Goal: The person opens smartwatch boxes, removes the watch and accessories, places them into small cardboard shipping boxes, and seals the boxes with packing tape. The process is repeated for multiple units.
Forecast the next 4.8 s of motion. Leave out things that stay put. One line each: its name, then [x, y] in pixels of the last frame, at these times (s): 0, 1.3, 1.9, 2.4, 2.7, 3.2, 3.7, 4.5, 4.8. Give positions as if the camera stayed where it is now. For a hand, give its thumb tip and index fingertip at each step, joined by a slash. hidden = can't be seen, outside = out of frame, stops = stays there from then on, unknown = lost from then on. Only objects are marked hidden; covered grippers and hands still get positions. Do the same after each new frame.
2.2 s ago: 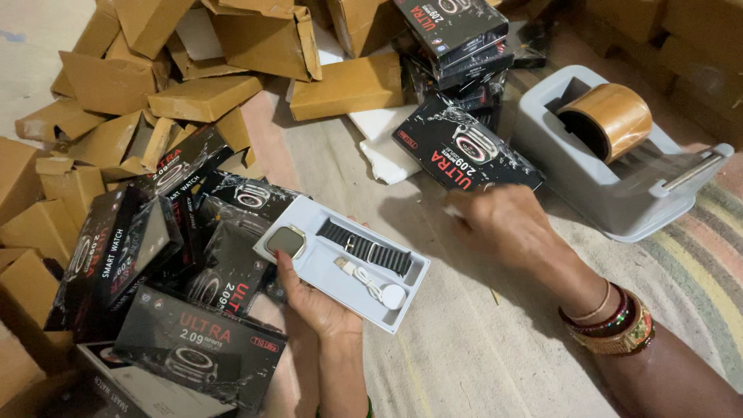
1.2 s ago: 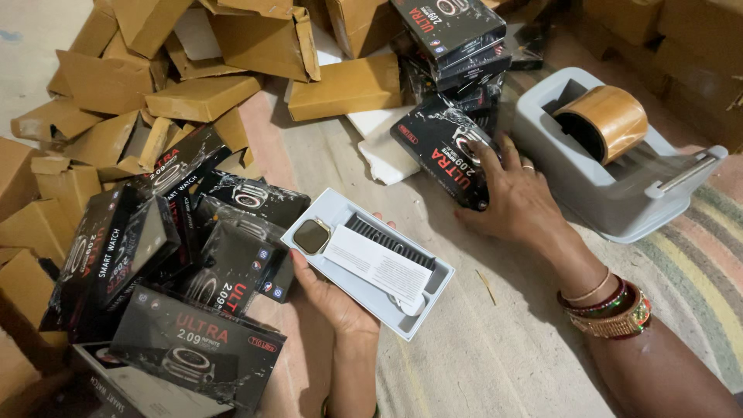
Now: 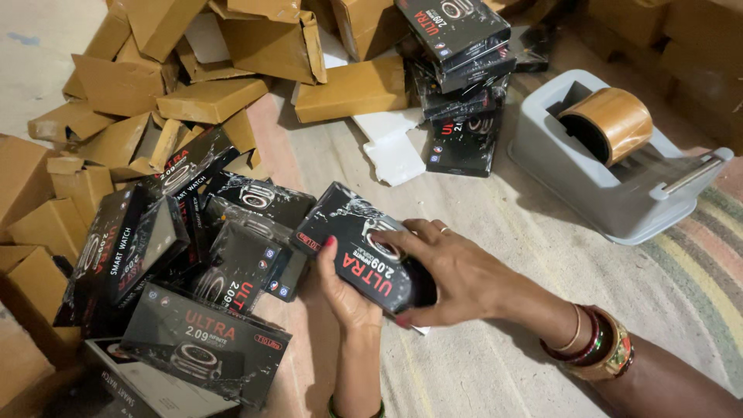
black smartwatch box: [365, 251] [452, 264] [436, 248] [499, 253] [465, 186] [476, 145] [493, 168] [496, 191] [483, 214]
small brown cardboard shipping box: [351, 91] [351, 91] [360, 86] [321, 223] [391, 334] [397, 321] [387, 308] [377, 321] [380, 329]
left hand: [325, 241]/[342, 218] [350, 220]/[358, 202] [331, 98]/[341, 115] [293, 275]/[292, 257] [413, 369]/[417, 365] [454, 268]/[436, 260] [481, 277]/[407, 224] [480, 282]/[401, 226] [479, 315]/[402, 220]
right hand: [406, 319]/[373, 226] [461, 178]/[459, 179] [461, 188]/[459, 183] [501, 148]/[485, 144] [544, 122]/[536, 108] [568, 111]/[567, 96] [558, 116]/[557, 104] [557, 130]/[561, 132] [532, 160]/[532, 158]

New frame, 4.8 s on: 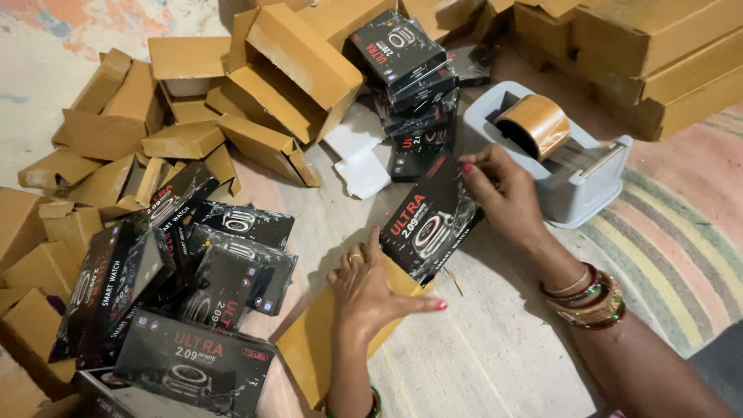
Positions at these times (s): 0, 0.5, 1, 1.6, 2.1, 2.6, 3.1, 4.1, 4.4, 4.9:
black smartwatch box: [432, 218] [405, 247] hidden hidden hidden hidden hidden hidden hidden hidden
small brown cardboard shipping box: [346, 325] [347, 313] [341, 310] [350, 309] [351, 313] [350, 313] [371, 303] stops
strip of packing tape: hidden hidden hidden hidden hidden hidden [562, 148] [597, 168] [604, 169] [563, 221]
left hand: [439, 308]/[367, 231] [426, 292]/[358, 202] [424, 292]/[362, 204] [435, 287]/[377, 228] [439, 294]/[394, 223] [434, 289]/[401, 246] [460, 293]/[432, 246] [447, 298]/[428, 244] [449, 297]/[426, 244] [445, 296]/[423, 236]
right hand: [469, 169]/[469, 167] [413, 246]/[410, 233] [411, 260]/[407, 259] [415, 252]/[416, 240] [415, 255]/[412, 239] [491, 215]/[489, 203] [580, 144]/[577, 150] [624, 175]/[630, 171] [639, 180]/[646, 178] [594, 227]/[584, 221]

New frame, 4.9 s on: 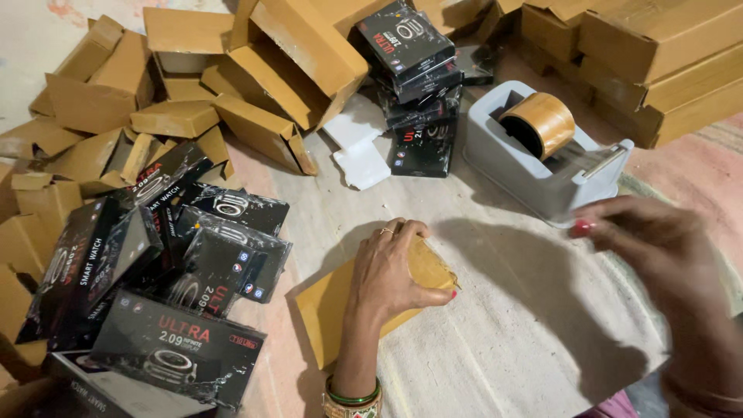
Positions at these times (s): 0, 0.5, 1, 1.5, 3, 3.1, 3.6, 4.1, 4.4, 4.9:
small brown cardboard shipping box: [371, 295] [363, 300] [363, 303] [365, 304] [369, 277] [390, 295] [385, 283] [389, 279] [383, 282] [396, 296]
strip of packing tape: [563, 223] [424, 255] [429, 263] [421, 263] hidden hidden hidden hidden hidden hidden
left hand: [444, 294]/[423, 233] [436, 294]/[419, 233] [439, 295]/[419, 234] [421, 288]/[411, 205] [257, 363]/[256, 325] [278, 341]/[284, 313] [352, 306]/[331, 282] [352, 300]/[331, 274] [350, 300]/[331, 275] [349, 309]/[328, 280]
right hand: [594, 230]/[584, 223] [431, 253]/[431, 247] [442, 240]/[467, 219] [426, 272]/[424, 245] [453, 245]/[450, 194] [467, 234]/[455, 194] [410, 267]/[404, 222] [379, 304]/[355, 271] [416, 252]/[407, 216] [425, 272]/[419, 221]

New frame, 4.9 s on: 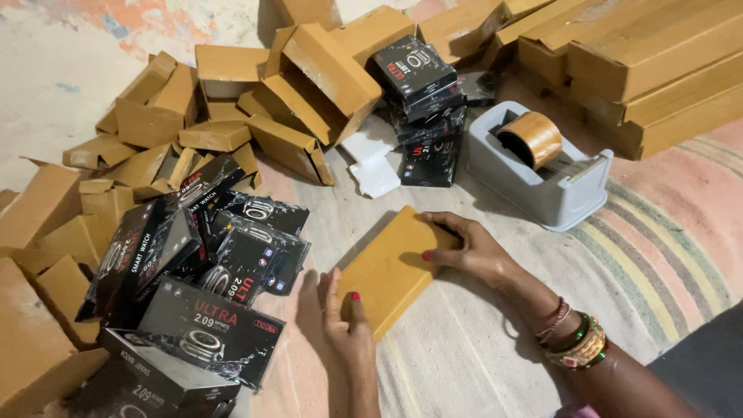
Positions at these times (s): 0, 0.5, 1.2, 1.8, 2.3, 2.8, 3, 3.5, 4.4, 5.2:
small brown cardboard shipping box: [392, 271] [402, 249] [546, 12] [510, 35] stops
black smartwatch box with yellow dot: [412, 69] [412, 69] [412, 69] [397, 67] [402, 82] [378, 236] [374, 235] [372, 240] [375, 234] [435, 178]
white plastic tray: hidden hidden hidden hidden hidden hidden hidden [359, 256] [375, 252] [358, 241]
left hand: [357, 300]/[338, 273] [349, 294]/[333, 271] [352, 282]/[348, 270] [354, 282]/[352, 270] [357, 283]/[358, 275] [359, 279]/[355, 260] [361, 280]/[347, 261] [376, 266]/[367, 249] [372, 256]/[372, 230] [364, 223]/[358, 220]
right hand: [421, 260]/[417, 218] [412, 281]/[393, 253] [548, 23]/[543, 7] [396, 104]/[425, 56] [390, 125]/[423, 87] [396, 290]/[391, 226] [400, 278]/[389, 227] [400, 270]/[387, 237] [404, 254]/[388, 225] [429, 208]/[439, 169]

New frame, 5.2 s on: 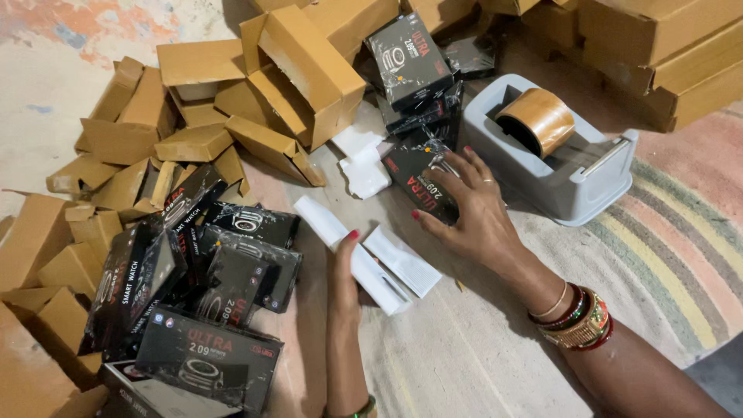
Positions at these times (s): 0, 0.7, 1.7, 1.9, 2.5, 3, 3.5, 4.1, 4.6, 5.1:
white plastic tray: [351, 254] [309, 265] [330, 246] [333, 253] [314, 264] [333, 258] [322, 256] [288, 263] [302, 265] [316, 261]
long orange watch strap: hidden [396, 232] [320, 256] [322, 259] [303, 270] [321, 263] [315, 263] [277, 278] [295, 275] [308, 272]
short orange watch strap: hidden [392, 216] [392, 216] [392, 216] [393, 210] [341, 210] [322, 258] [293, 269] [313, 269] [323, 265]
white charging cable: hidden [375, 220] [375, 220] [375, 220] [375, 220] hidden hidden hidden [339, 205] [309, 240]
left hand: [353, 238]/[351, 228] [289, 267]/[302, 228] [285, 251]/[317, 210] [283, 252]/[308, 213] [267, 258]/[289, 224] [282, 251]/[299, 223] [273, 253]/[294, 223] [231, 280]/[253, 231] [262, 268]/[277, 235] [265, 263]/[283, 236]
right hand: [420, 219]/[430, 173] [400, 247]/[404, 234] [355, 298]/[346, 273] [371, 267]/[360, 252] [400, 248]/[389, 218] [339, 226]/[344, 206] [329, 262]/[323, 252] [365, 232]/[347, 222] [369, 221]/[370, 208] [356, 214]/[356, 213]

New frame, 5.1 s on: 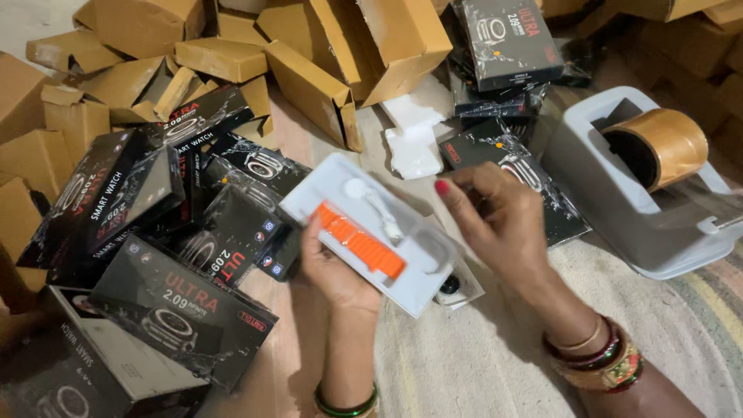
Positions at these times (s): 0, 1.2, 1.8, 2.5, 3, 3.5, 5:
black smartwatch box with yellow dot: [517, 180] [517, 180] [517, 180] [517, 180] [517, 180] [517, 180] [396, 242]
white plastic tray: [369, 233] [382, 241] [381, 241] [376, 239] [366, 236] [380, 237] [341, 185]
white charging cable: [373, 207] [387, 214] [386, 214] [378, 213] [371, 210] [385, 209] hidden
smartwatch body: [449, 286] [503, 179] [496, 194] [470, 228] [449, 238] [439, 260] hidden
left hand: [314, 219]/[336, 194] [330, 212]/[368, 182] [328, 212]/[363, 181] [321, 212]/[343, 188] [313, 214]/[337, 187] [320, 211]/[353, 183] [317, 212]/[353, 186]
right hand: [442, 192]/[439, 191] [533, 132]/[476, 154] [496, 160]/[469, 181] [458, 210]/[447, 218] [455, 233]/[445, 221] [435, 247]/[427, 235] [413, 312]/[420, 217]

